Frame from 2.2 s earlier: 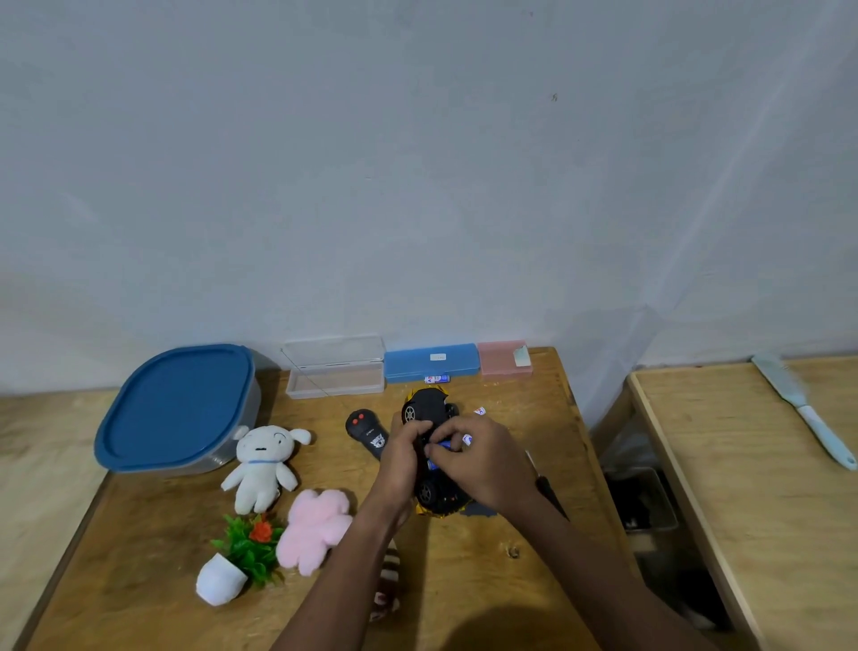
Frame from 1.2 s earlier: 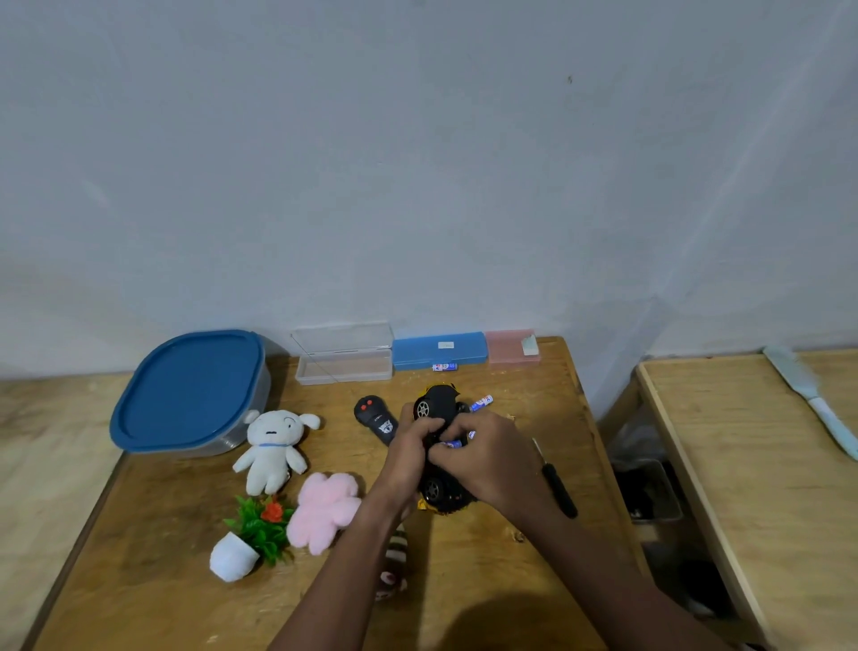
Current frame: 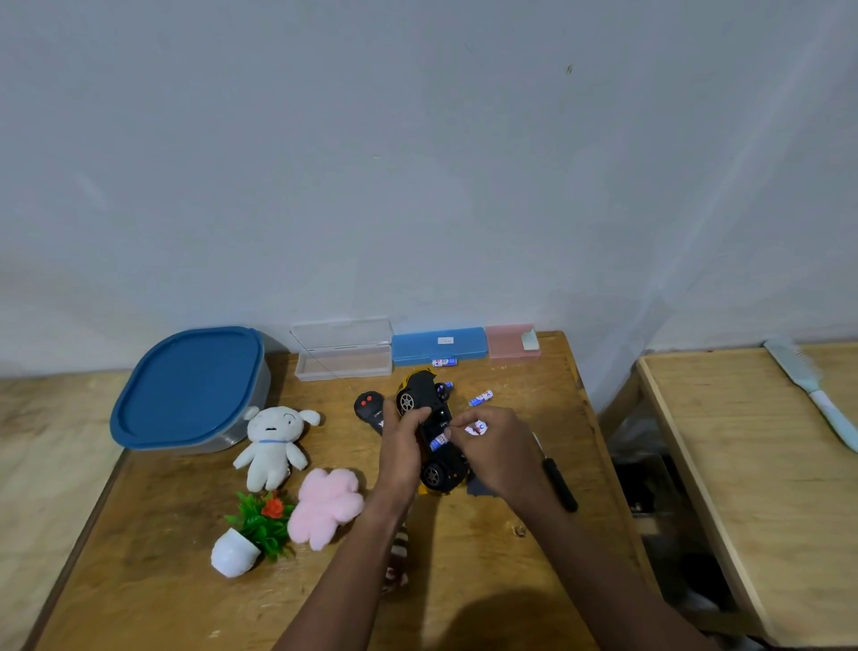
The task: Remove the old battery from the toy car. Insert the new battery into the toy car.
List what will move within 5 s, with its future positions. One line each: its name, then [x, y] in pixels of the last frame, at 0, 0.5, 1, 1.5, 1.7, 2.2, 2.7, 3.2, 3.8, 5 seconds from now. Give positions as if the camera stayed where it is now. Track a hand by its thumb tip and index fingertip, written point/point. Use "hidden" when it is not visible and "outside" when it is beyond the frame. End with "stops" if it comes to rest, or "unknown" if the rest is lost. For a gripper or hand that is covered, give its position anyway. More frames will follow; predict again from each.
black and yellow toy car: [432, 431] [434, 436] [439, 442] [442, 453] [442, 456] [416, 451] stops
blue and white AA battery: [476, 430] [480, 430] [486, 425] [499, 435] [499, 418] hidden hidden hidden hidden hidden
blue and white AA battery: [479, 424] [483, 425] [489, 421] [500, 428] [506, 416] hidden hidden hidden hidden hidden
blue and white AA battery: [440, 439] [442, 440] [444, 440] [492, 419] [495, 408] hidden hidden hidden hidden hidden
left hand: [424, 411]/[424, 398] [417, 409]/[444, 409] [427, 405]/[447, 411] [442, 410]/[443, 415] [441, 415]/[425, 401] [498, 365]/[486, 352] [500, 357]/[489, 349] [497, 363]/[492, 352] [500, 363]/[500, 362] [495, 355]/[495, 348]
right hand: [450, 427]/[451, 424] [446, 442]/[446, 429] [450, 428]/[449, 425] [477, 395]/[473, 411] [478, 392]/[481, 398] [513, 355]/[513, 336] [520, 352]/[516, 351] [518, 339]/[525, 345] [510, 356]/[508, 340] [527, 353]/[521, 345]

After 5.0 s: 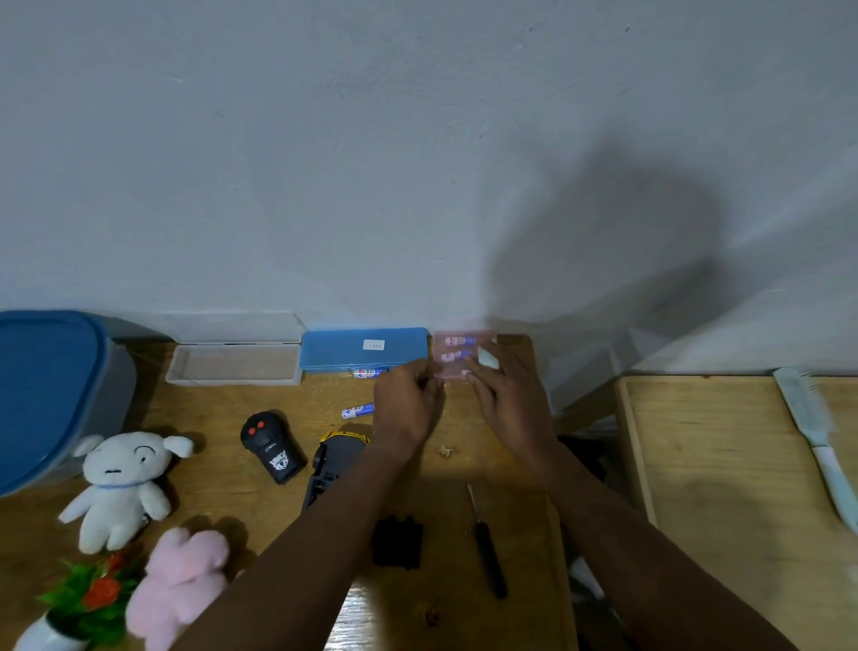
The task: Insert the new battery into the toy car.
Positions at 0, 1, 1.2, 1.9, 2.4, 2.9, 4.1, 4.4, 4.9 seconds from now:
black and yellow toy car: [332, 468] [356, 483] [363, 483] [343, 456] [324, 440] [329, 445] [303, 442] [305, 441] [309, 447]
blue and white AA battery: hidden [406, 439] [403, 433] [289, 567] [234, 611] [250, 582] [251, 482] [250, 486] [257, 513]
blue and white AA battery: [358, 411] [358, 411] [358, 411] [358, 411] [358, 411] [358, 411] [345, 416] [350, 419] [270, 482]
left hand: [433, 379]/[436, 366] [324, 499]/[322, 472] [324, 498]/[336, 494] [266, 502]/[321, 479] [227, 502]/[291, 471] [231, 504]/[303, 481] [214, 457]/[263, 446] [215, 456]/[267, 443] [219, 477]/[275, 461]
right hand: [477, 376]/[472, 362] [419, 435]/[402, 412] [414, 429]/[405, 417] [317, 539]/[303, 531] [259, 574]/[269, 557] [283, 552]/[291, 532] [351, 425]/[341, 409] [353, 422]/[349, 416] [275, 492]/[268, 478]

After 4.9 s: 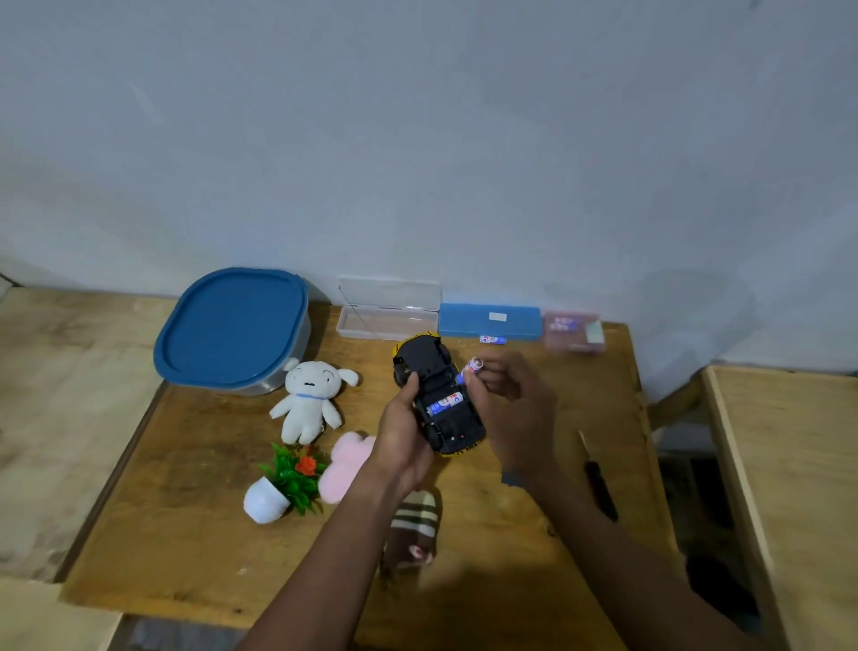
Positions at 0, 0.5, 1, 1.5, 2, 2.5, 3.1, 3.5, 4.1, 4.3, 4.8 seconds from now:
black and yellow toy car: [438, 395] [463, 401] [468, 401] [456, 393] [443, 376] [439, 375] [445, 398] [462, 412] [478, 413] [477, 414] [471, 416]
blue and white AA battery: [445, 403] [467, 417] [482, 407] [468, 400] [447, 384] [441, 383] [448, 408] [466, 421] [483, 425] [479, 425] [472, 430]
blue and white AA battery: [469, 370] [471, 407] [473, 405] [460, 391] [443, 375] [437, 372] [444, 397] [462, 411] [478, 412] [475, 414] [474, 417]
blue and white AA battery: [492, 340] [492, 340] [492, 340] [492, 340] [488, 340] [487, 346] [486, 353] [479, 381] [477, 396] [478, 394] [475, 402]
left hand: [416, 376]/[448, 375] [441, 381]/[478, 384] [445, 383]/[472, 381] [437, 374]/[447, 375] [423, 358]/[454, 366] [422, 355]/[448, 363] [424, 375]/[458, 386] [438, 386]/[477, 393] [461, 385]/[496, 392] [464, 389]/[496, 398] [465, 395]/[481, 394]
right hand: [473, 377]/[477, 361] [474, 410]/[465, 391] [467, 409]/[471, 386] [449, 402]/[486, 361] [489, 354]/[490, 348] [496, 362]/[493, 351] [491, 356]/[483, 355] [492, 387]/[500, 380] [488, 396]/[493, 382] [488, 405]/[492, 385] [487, 417]/[489, 401]

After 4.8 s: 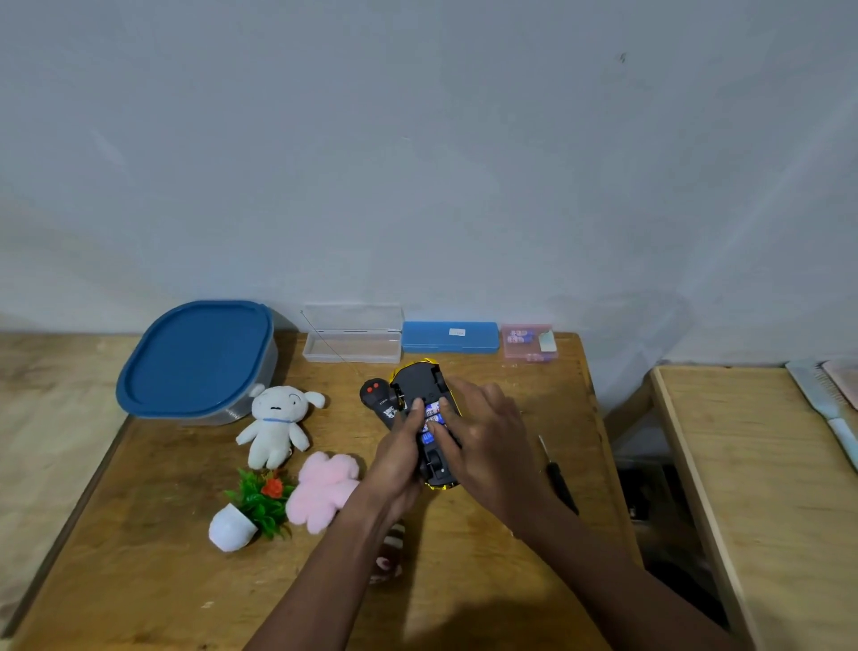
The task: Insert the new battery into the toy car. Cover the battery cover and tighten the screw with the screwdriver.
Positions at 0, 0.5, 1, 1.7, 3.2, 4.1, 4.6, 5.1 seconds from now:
black and yellow toy car: [429, 423] [433, 442] [447, 462] [458, 461] [468, 460] [477, 474] [485, 482] [487, 481]
blue and white AA battery: [430, 436] [435, 452] [448, 472] [458, 472] hidden hidden hidden hidden
blue and white AA battery: [432, 424] [434, 441] [447, 461] [456, 461] hidden hidden hidden hidden
blue and white AA battery: [433, 409] [434, 429] [450, 448] [452, 449] hidden hidden hidden hidden
black battery cover: [482, 477] [482, 477] [487, 476] [467, 435] [468, 453] [481, 472] [486, 478] [489, 477]
left hand: [422, 403]/[439, 402] [423, 418]/[425, 416] [442, 437]/[449, 440] [444, 425]/[474, 442] [451, 418]/[486, 426] [468, 448]/[477, 456] [478, 457]/[482, 464] [480, 456]/[485, 465]
right hand: [439, 419]/[442, 405] [480, 446]/[474, 421] [492, 486]/[486, 465] [490, 425]/[483, 417] [484, 433]/[472, 426] [488, 463]/[502, 431] [545, 485]/[549, 471] [547, 477]/[544, 466]

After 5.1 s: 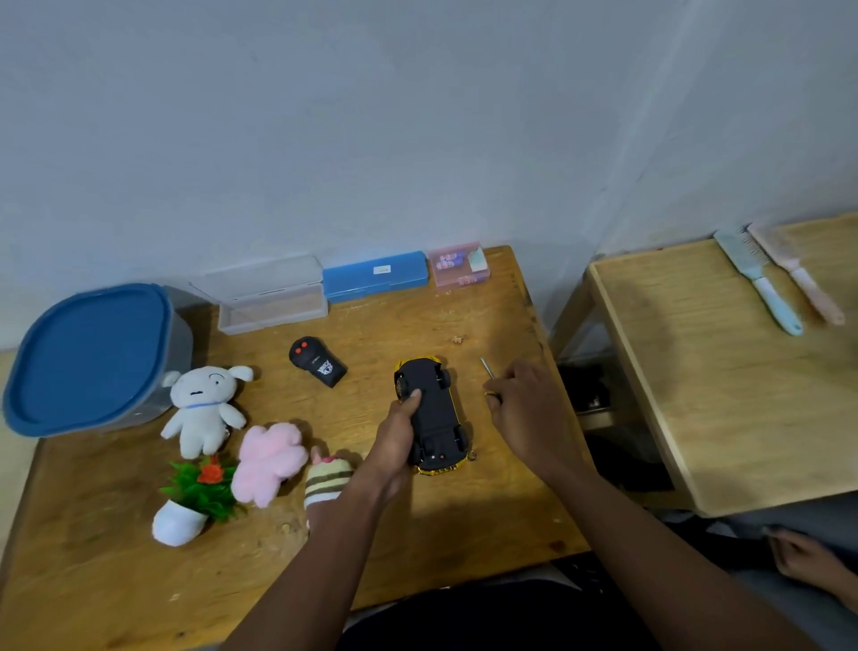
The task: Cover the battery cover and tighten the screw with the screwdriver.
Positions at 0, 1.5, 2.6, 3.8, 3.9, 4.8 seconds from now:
black and yellow toy car: [432, 415] [425, 408] [418, 407] [412, 405] [413, 403] [387, 397]
black battery cover: [433, 411] [427, 403] [420, 404] [413, 402] [415, 401] [388, 394]
black-handled screwdriver: [497, 389] [497, 389] [497, 389] [497, 389] [475, 387] [374, 375]
left hand: [419, 393]/[429, 399] [413, 382]/[421, 387] [402, 386]/[414, 382] [398, 384]/[410, 382] [400, 382]/[412, 382] [370, 377]/[382, 377]
right hand: [490, 397]/[486, 387] [432, 379]/[435, 381] [426, 380]/[420, 375] [449, 369]/[450, 358] [472, 383]/[477, 361] [413, 370]/[409, 364]

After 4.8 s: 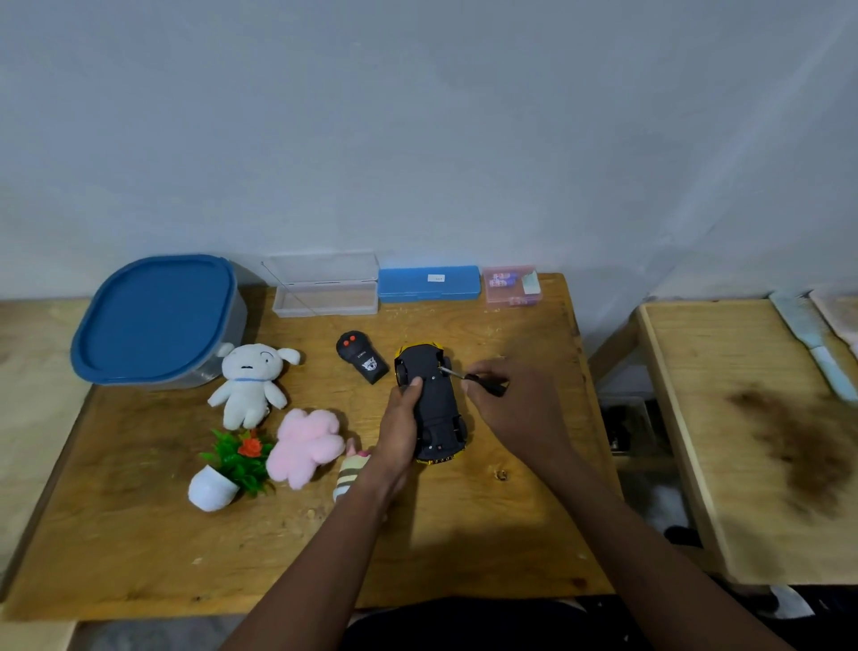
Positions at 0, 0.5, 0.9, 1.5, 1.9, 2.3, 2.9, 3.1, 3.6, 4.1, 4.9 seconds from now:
left hand: [418, 380]/[427, 382] [414, 380]/[420, 381] [415, 381]/[421, 380] [421, 381]/[420, 371] [418, 380]/[412, 368] [418, 384]/[415, 373] stops
right hand: [467, 381]/[464, 375] [460, 384]/[453, 376] [460, 382]/[452, 377] [460, 373]/[456, 378] [461, 377]/[467, 376] [462, 389]/[464, 375] [463, 366]/[476, 393] [459, 388]/[471, 380] [466, 369]/[479, 396] [459, 381]/[466, 386] [461, 369]/[483, 401]

